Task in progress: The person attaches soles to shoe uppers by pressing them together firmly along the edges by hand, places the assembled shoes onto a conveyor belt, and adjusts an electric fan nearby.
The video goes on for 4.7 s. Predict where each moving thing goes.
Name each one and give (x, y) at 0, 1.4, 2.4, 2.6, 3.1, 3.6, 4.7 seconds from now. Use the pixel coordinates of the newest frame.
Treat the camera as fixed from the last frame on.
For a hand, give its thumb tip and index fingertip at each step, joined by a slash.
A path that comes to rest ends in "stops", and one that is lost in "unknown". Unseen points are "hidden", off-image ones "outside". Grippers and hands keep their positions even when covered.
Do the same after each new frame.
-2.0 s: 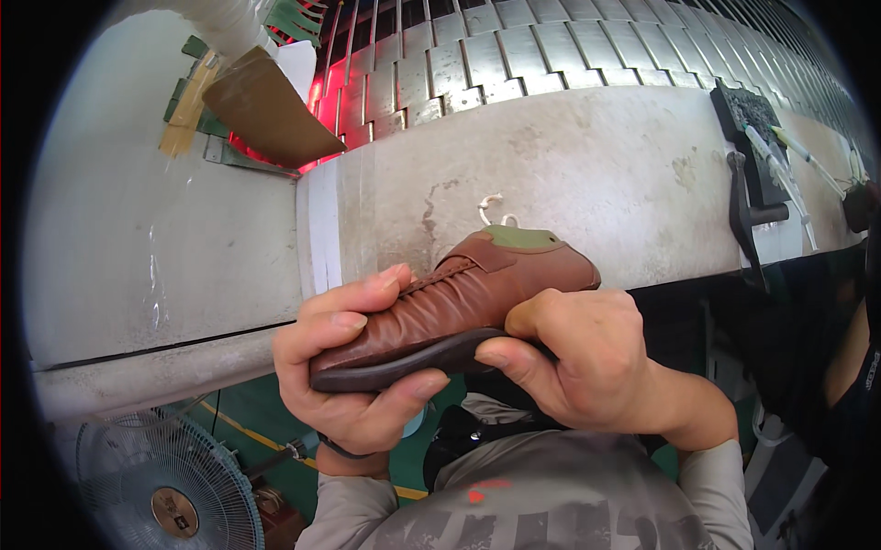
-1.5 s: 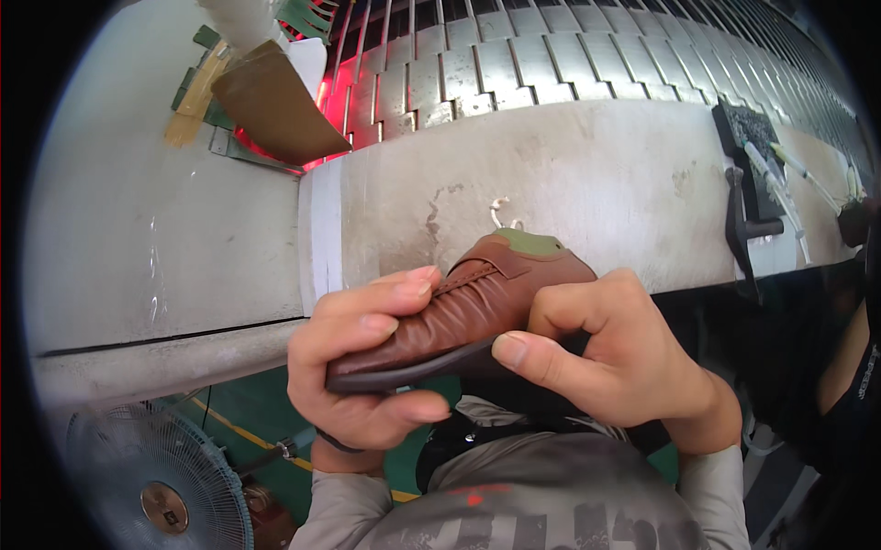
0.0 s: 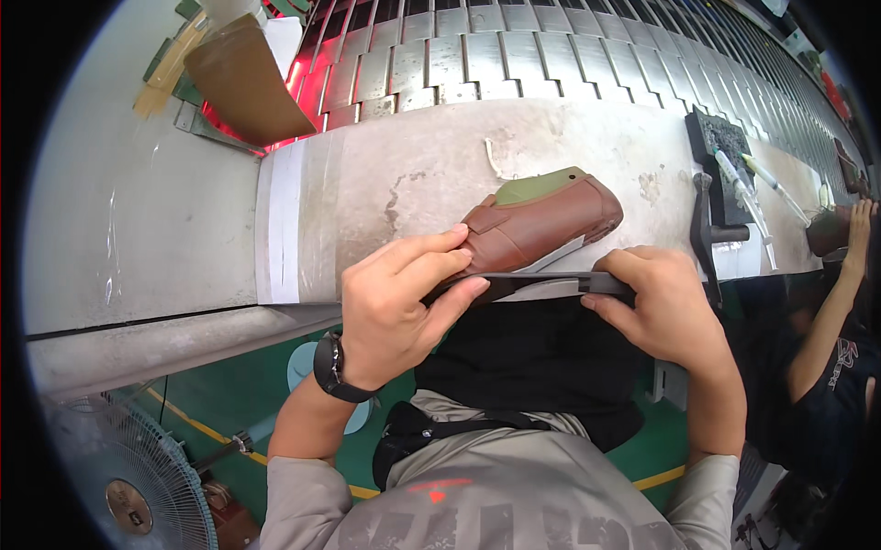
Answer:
brown leather shoe upper on green last: (516, 234) (580, 192) (585, 249) (572, 315) (444, 283) (525, 237) (532, 224)
black heeled shoe sole: (523, 285) (638, 231) (619, 291) (592, 357) (465, 400) (518, 291) (529, 268)
left hand: (475, 284)/(464, 253) (657, 337)/(642, 79) (657, 356)/(634, 139) (617, 390)/(601, 241) (496, 439)/(428, 361) (517, 327)/(498, 234) (519, 306)/(506, 238)
right hand: (594, 299)/(614, 281) (552, 272)/(647, 138) (553, 299)/(625, 167) (534, 332)/(614, 206) (463, 390)/(489, 277) (525, 304)/(551, 261) (540, 287)/(566, 211)

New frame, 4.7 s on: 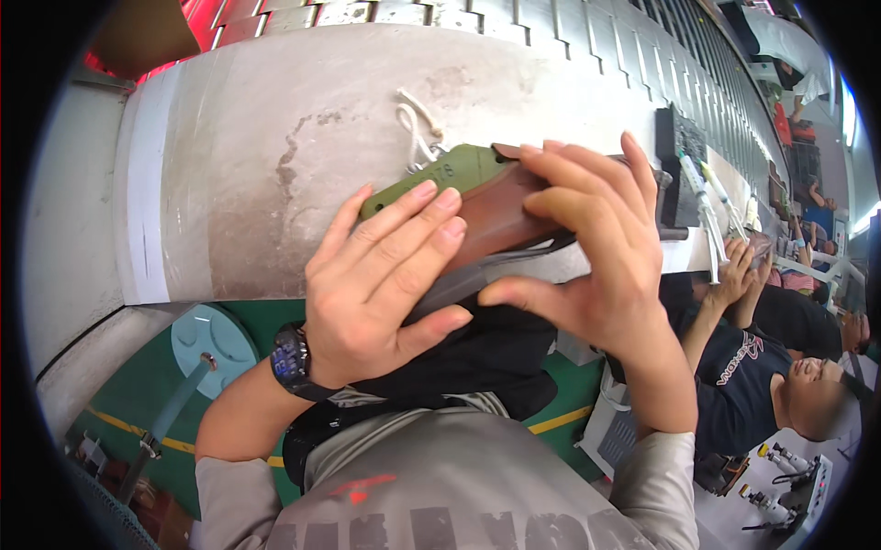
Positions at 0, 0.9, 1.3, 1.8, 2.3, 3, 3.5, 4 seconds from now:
brown leather shoe upper on green last: (498, 209) (515, 206) (510, 207) (524, 209) (502, 165) (516, 233) (522, 229) (526, 232)
black heeled shoe sole: (489, 268) (515, 259) (499, 268) (536, 248) (499, 224) (566, 241) (568, 234) (573, 235)
right hand: (496, 289)/(549, 203) (541, 254)/(586, 161) (503, 273)/(574, 158) (623, 225)/(601, 149) (542, 202)/(561, 159) (573, 139)/(545, 125) (551, 166)/(537, 124) (552, 177)/(533, 113)

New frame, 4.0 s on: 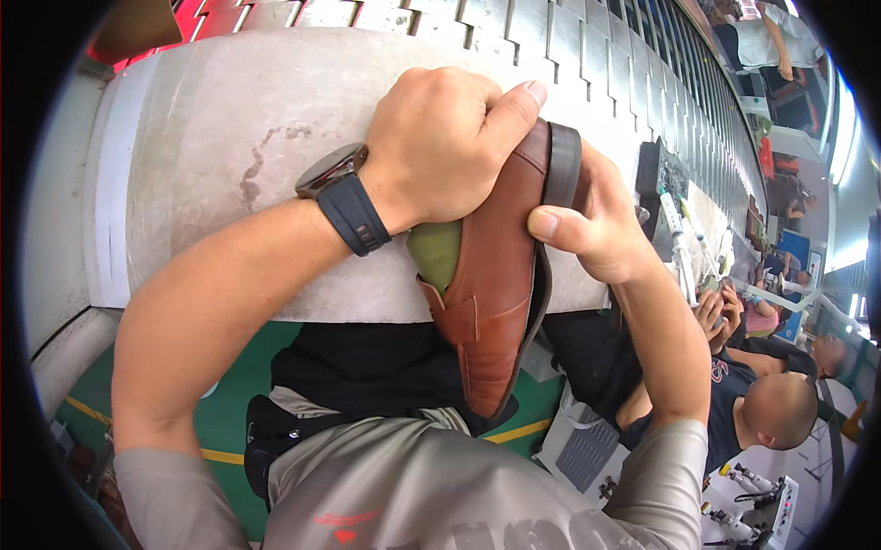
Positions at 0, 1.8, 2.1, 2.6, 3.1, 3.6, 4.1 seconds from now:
brown leather shoe upper on green last: (493, 268) (500, 276) (503, 277) (506, 275) (497, 284) stops
black heeled shoe sole: (541, 275) (544, 286) (545, 279) (548, 279) (543, 297) (547, 298) (543, 291)
left hand: (538, 90)/(483, 131) (547, 133)/(511, 161) (538, 159)/(511, 176) (545, 145)/(504, 164) (556, 136)/(498, 154) (558, 136)/(496, 160) (557, 139)/(495, 161)
right hand: (525, 217)/(513, 142) (625, 55)/(509, 66) (557, 66)/(490, 101) (565, 66)/(520, 111) (565, 294)/(568, 238) (477, 391)/(571, 308) (464, 393)/(549, 326)

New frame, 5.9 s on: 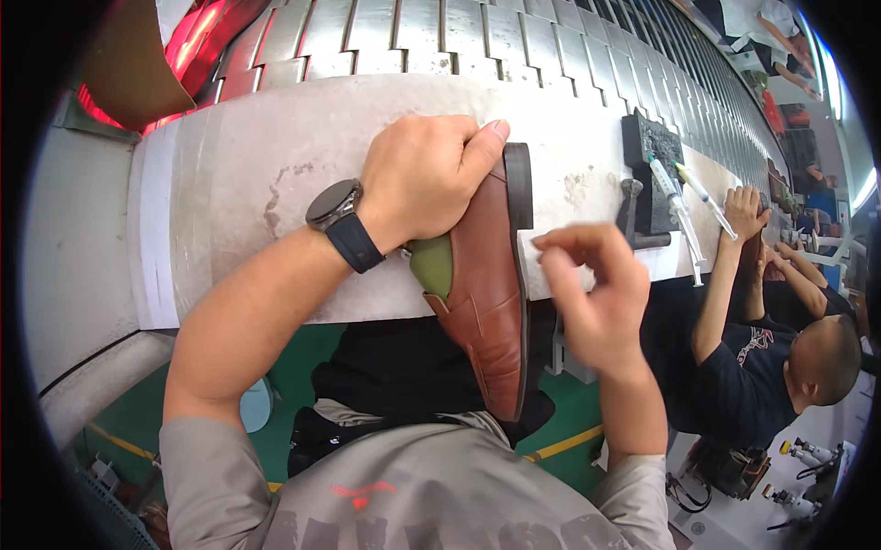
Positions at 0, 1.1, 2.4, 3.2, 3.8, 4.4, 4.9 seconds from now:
brown leather shoe upper on green last: (482, 275) (489, 268) (575, 99) (603, 130) (630, 397) (504, 293) (478, 218)
black heeled shoe sole: (522, 272) (529, 276) (648, 121) (676, 144) (674, 353) (552, 307) (518, 230)
left hand: (497, 127)/(465, 162) (493, 108)/(467, 143) (594, 173)/(547, 21) (571, 219)/(562, 36) (568, 422)/(630, 364) (476, 386)/(528, 377) (467, 310)/(443, 161)
right hand: (536, 266)/(549, 248) (514, 150)/(533, 201) (699, 75)/(620, 120) (726, 77)/(638, 158) (714, 394)/(654, 399) (535, 396)/(550, 387) (532, 284)/(535, 315)

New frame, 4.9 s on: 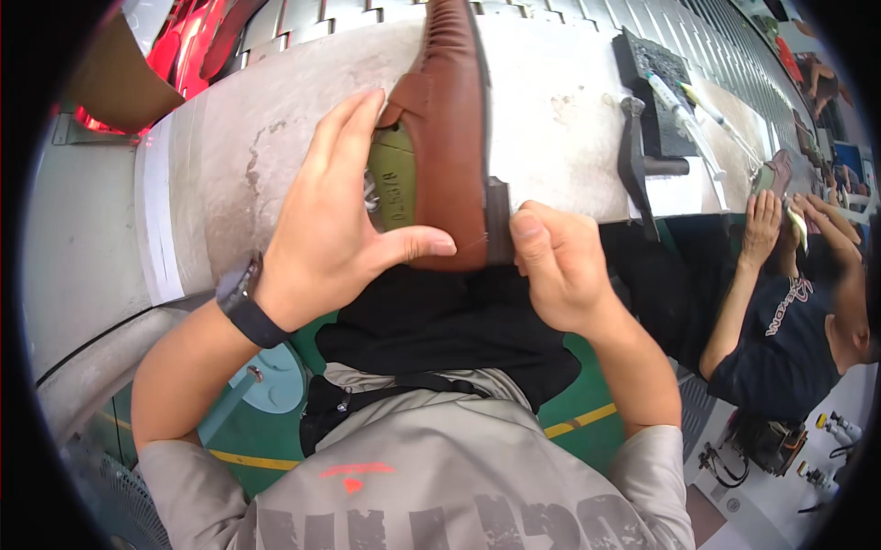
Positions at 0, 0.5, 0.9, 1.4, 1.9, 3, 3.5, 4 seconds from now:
brown leather shoe upper on green last: (440, 144) (458, 137) (470, 132) (473, 132) (474, 133) (441, 271) (454, 253) (470, 294)
black heeled shoe sole: (489, 151) (507, 137) (524, 130) (520, 129) (518, 133) (487, 255) (459, 277) (422, 308)
left hand: (445, 248)/(389, 90) (450, 238)/(412, 111) (451, 248)/(405, 117) (461, 243)/(404, 119) (465, 235)/(416, 110) (449, 217)/(423, 124) (407, 116)/(452, 130) (340, 101)/(435, 156)
right hand: (513, 211)/(530, 252) (494, 233)/(530, 253) (489, 254)/(543, 263) (498, 247)/(564, 265) (497, 247)/(546, 262) (442, 319)/(491, 265) (464, 388)/(480, 305) (516, 429)/(462, 325)

